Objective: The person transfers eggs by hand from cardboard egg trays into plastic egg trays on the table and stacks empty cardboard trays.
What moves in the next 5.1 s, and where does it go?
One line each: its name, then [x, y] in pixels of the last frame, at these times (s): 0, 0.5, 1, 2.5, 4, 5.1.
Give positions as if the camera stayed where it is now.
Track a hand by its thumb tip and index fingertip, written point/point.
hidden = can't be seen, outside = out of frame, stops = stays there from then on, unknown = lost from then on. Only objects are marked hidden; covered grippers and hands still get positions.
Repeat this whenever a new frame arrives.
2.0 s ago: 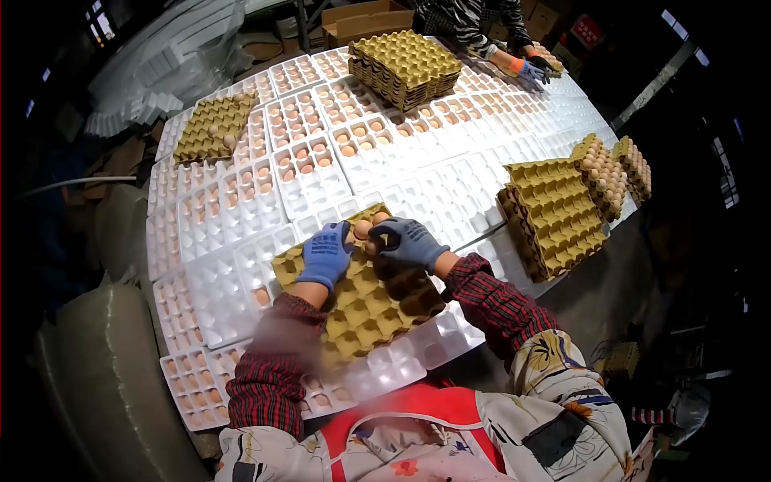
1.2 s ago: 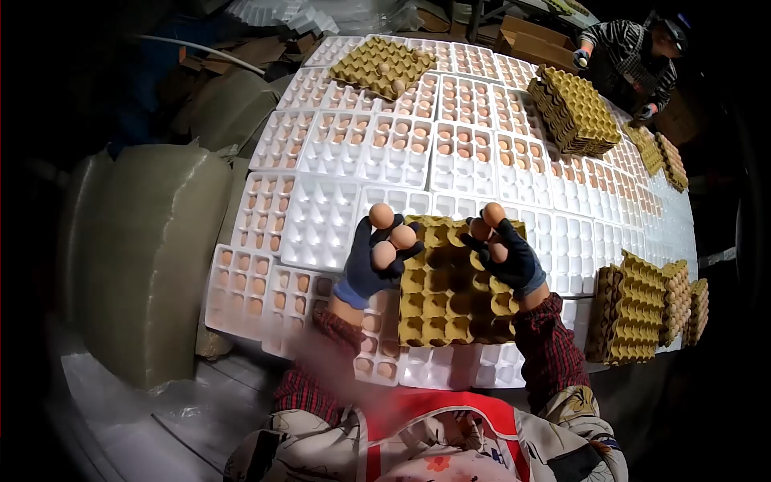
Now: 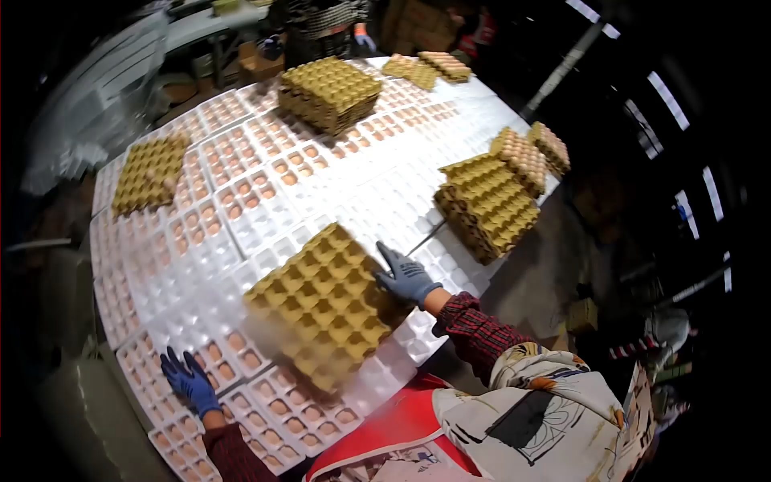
yellow cardboard egg tray: [328, 307] [459, 208] [484, 195] [496, 195] stops
handful of brown eggs: hidden hidden hidden [329, 295] [189, 316] hidden
handful of brown eggs: hidden hidden hidden [358, 271] [293, 390] hidden
left hand: [185, 356]/[170, 350] [308, 338]/[287, 315] [382, 343]/[366, 337] [349, 301]/[340, 293] [198, 315]/[183, 303] [349, 379]/[332, 358]
right hand: [375, 276]/[379, 245] [523, 208]/[521, 192] [530, 186]/[527, 176] [372, 281]/[364, 278] [313, 402]/[296, 390] [357, 358]/[347, 348]

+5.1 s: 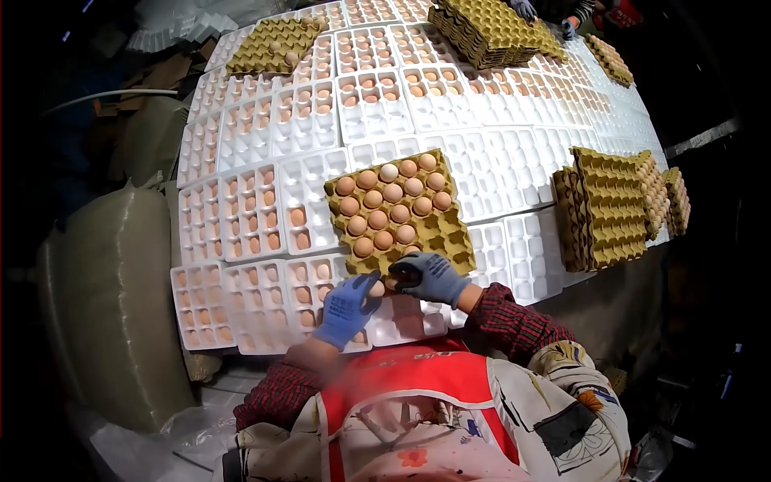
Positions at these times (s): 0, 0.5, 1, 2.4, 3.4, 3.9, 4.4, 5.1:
handful of brown eggs: [375, 288] [354, 224] [233, 155] hidden hidden hidden hidden hidden
handful of brown eggs: [396, 277] [388, 213] [296, 172] hidden hidden hidden hidden hidden
handful of brown eggs: hidden hidden hidden [404, 235] [356, 223] [346, 221] [351, 199] [286, 118]
handful of brown eggs: hidden hidden hidden [420, 255] [443, 224] [407, 196] [369, 141] [325, 119]
left hand: [380, 301]/[376, 273] [359, 252]/[363, 238] [240, 160]/[230, 150] [403, 263]/[407, 243] [359, 231]/[351, 212] [345, 216]/[352, 202] [363, 210]/[352, 187] [297, 119]/[294, 110]
right hand: [399, 285]/[395, 270] [386, 237]/[383, 225] [299, 178]/[298, 161] [430, 286]/[419, 273] [442, 245]/[437, 222] [407, 212]/[406, 201] [375, 134]/[363, 135] [317, 124]/[324, 111]

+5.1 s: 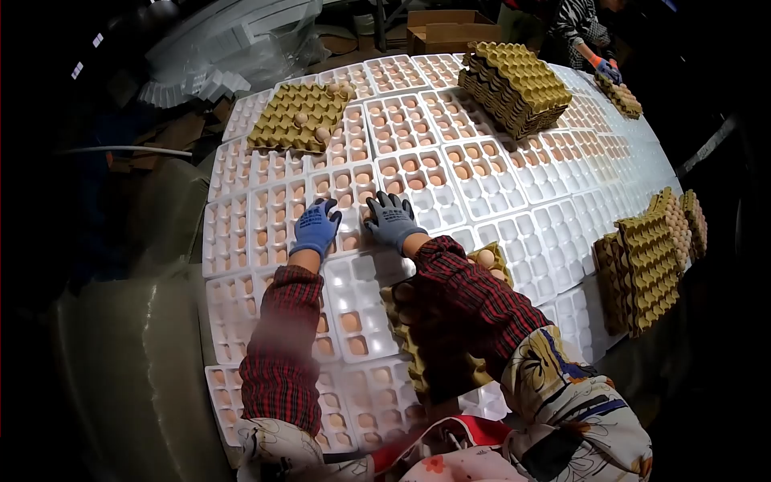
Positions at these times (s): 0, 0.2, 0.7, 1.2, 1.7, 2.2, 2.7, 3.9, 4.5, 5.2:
handful of brown eggs: hidden hidden [412, 310] [410, 291] [429, 285] [388, 283] [402, 224] hidden hidden hidden
handful of pale and brown eggs: hidden hidden [444, 293] [479, 288] [477, 271] [448, 265] [441, 218] hidden hidden hidden
handful of brown eggs: hidden hidden hidden hidden hidden hidden hidden [480, 291] [481, 287] [476, 230]
handful of brown eggs: hidden hidden hidden hidden hidden hidden hidden [500, 293] [523, 252] [510, 203]
left hand: [341, 212]/[335, 200] [354, 204]/[342, 188] [419, 322]/[413, 305] [409, 300]/[408, 278] [432, 296]/[424, 271] [389, 282]/[392, 273] [409, 232]/[398, 218] [491, 317]/[490, 301] [482, 293]/[477, 270] [478, 220]/[476, 229]
right hand: [364, 220]/[369, 202] [431, 246]/[429, 224] [437, 315]/[436, 308] [486, 283]/[476, 277] [484, 278]/[475, 251] [454, 274]/[450, 250] [437, 221]/[445, 211] [509, 305]/[503, 291] [534, 259]/[521, 240] [508, 209]/[510, 197]

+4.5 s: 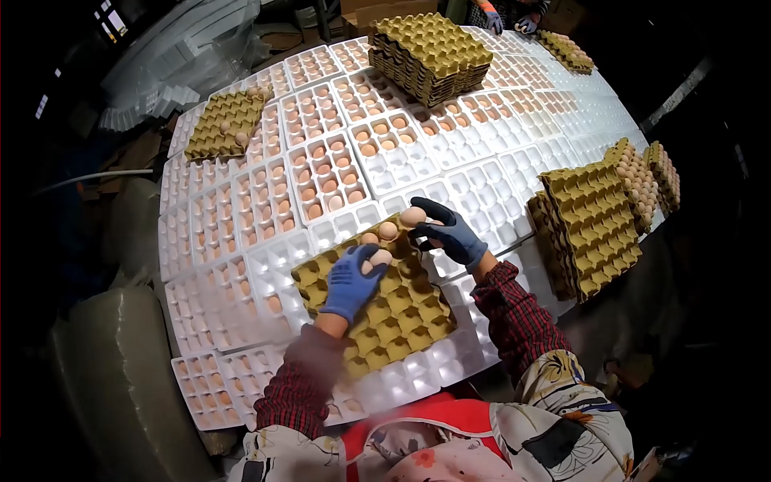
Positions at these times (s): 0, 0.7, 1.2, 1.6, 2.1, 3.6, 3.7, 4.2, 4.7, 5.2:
yellow cardboard egg tray: [375, 296] [375, 296] [375, 296] [381, 299] [372, 296] [611, 236] [619, 244] [626, 249] [606, 228] [650, 161]
stack of empty cardboard trays: [583, 234] [583, 234] [583, 234] [583, 234] [583, 234] [583, 234] [583, 234] [583, 234] [581, 229] [636, 166]
handful of brown eggs: [376, 259] [356, 204] [383, 166] [393, 139] [392, 138] hidden hidden hidden hidden hidden
handful of brown eggs: [413, 219] [412, 171] [418, 154] [421, 167] [421, 167] hidden hidden hidden hidden hidden
left hand: [379, 265]/[371, 243] [358, 194]/[364, 203] [386, 170]/[384, 160] [386, 129]/[386, 122] [368, 169]/[360, 150] [387, 143]/[384, 125] [387, 142]/[381, 126] [411, 149]/[411, 142] [573, 277]/[568, 256] [611, 227]/[595, 207]
right hand: [422, 226]/[413, 208] [407, 178]/[413, 166] [414, 154]/[419, 140] [427, 298]/[440, 269] [428, 291]/[432, 277] [600, 264]/[602, 266] [612, 268]/[613, 269] [623, 335]/[630, 329] [628, 219]/[621, 221] [661, 210]/[657, 208]

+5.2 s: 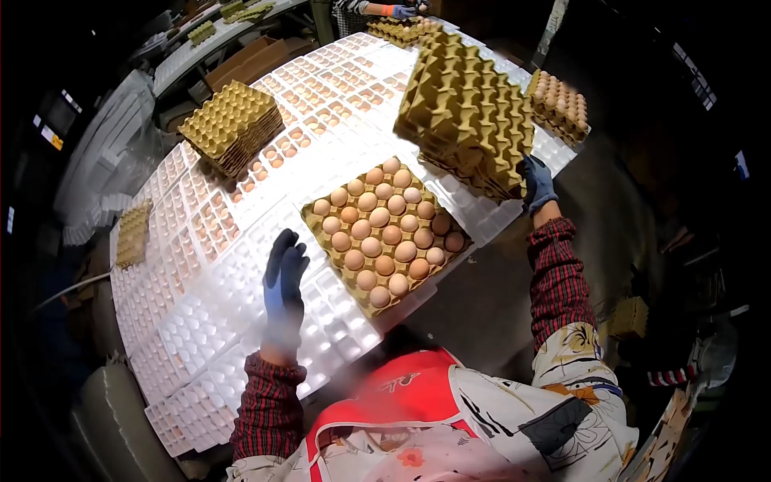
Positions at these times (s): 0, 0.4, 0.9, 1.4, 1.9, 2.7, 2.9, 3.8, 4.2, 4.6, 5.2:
yellow cardboard egg tray: [472, 102] [491, 127] stops
stack of empty cardboard trays: [465, 118] [485, 141] stops
cardboard tray of brown eggs: [385, 234] [390, 232] [391, 231] [311, 270] [268, 311] [275, 307] stops
handful of brown eggs: hidden hidden hidden hidden hidden [240, 343] [239, 359] [219, 359] [186, 368] [178, 354] hidden
handful of brown eggs: hidden hidden hidden hidden hidden [256, 325] [262, 327] [244, 332] [190, 351] [178, 337] hidden
left hand: [287, 254]/[287, 234] [327, 180]/[324, 176] [362, 168]/[345, 184] [250, 265]/[255, 276] [236, 354]/[239, 346] [254, 354]/[248, 348] [239, 360]/[233, 350] [213, 349]/[216, 342] [185, 363]/[184, 358] [179, 344]/[173, 335] [297, 347]/[289, 330]
right hand: [517, 154]/[515, 153] [534, 207]/[525, 205] [429, 267]/[408, 271] [376, 280]/[375, 266] [304, 283]/[306, 265] [265, 347]/[261, 343] [257, 327]/[254, 317] [255, 351]/[240, 328] [200, 357]/[190, 354] [182, 345]/[171, 330] [319, 317]/[305, 310]

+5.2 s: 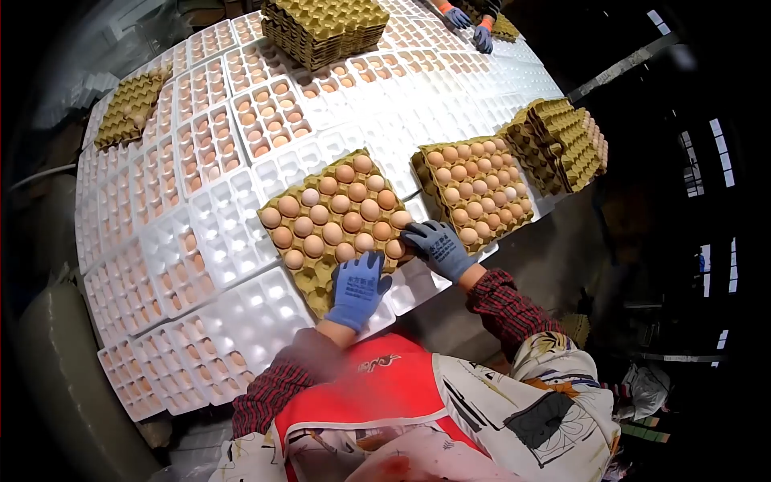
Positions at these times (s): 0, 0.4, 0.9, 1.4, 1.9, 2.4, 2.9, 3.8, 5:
handful of brown eggs: [358, 252] [368, 256] [369, 255] [322, 243] [194, 292] [147, 257] hidden hidden hidden
handful of brown eggs: [406, 231] [431, 214] [420, 210] [379, 207] [276, 271] [162, 227] hidden hidden hidden
left hand: [387, 278]/[380, 258] [383, 253]/[378, 250] [369, 256]/[356, 234] [346, 260]/[336, 246] [203, 291]/[186, 288] [154, 248]/[152, 249] [153, 231]/[145, 221] [290, 248]/[277, 227] [256, 370]/[233, 355]
right hand: [419, 248]/[405, 237] [433, 209]/[425, 201] [422, 217]/[410, 198] [390, 231]/[380, 225] [279, 278]/[273, 265] [158, 236]/[166, 217] [203, 266]/[196, 243] [307, 226]/[302, 220] [305, 347]/[286, 327]

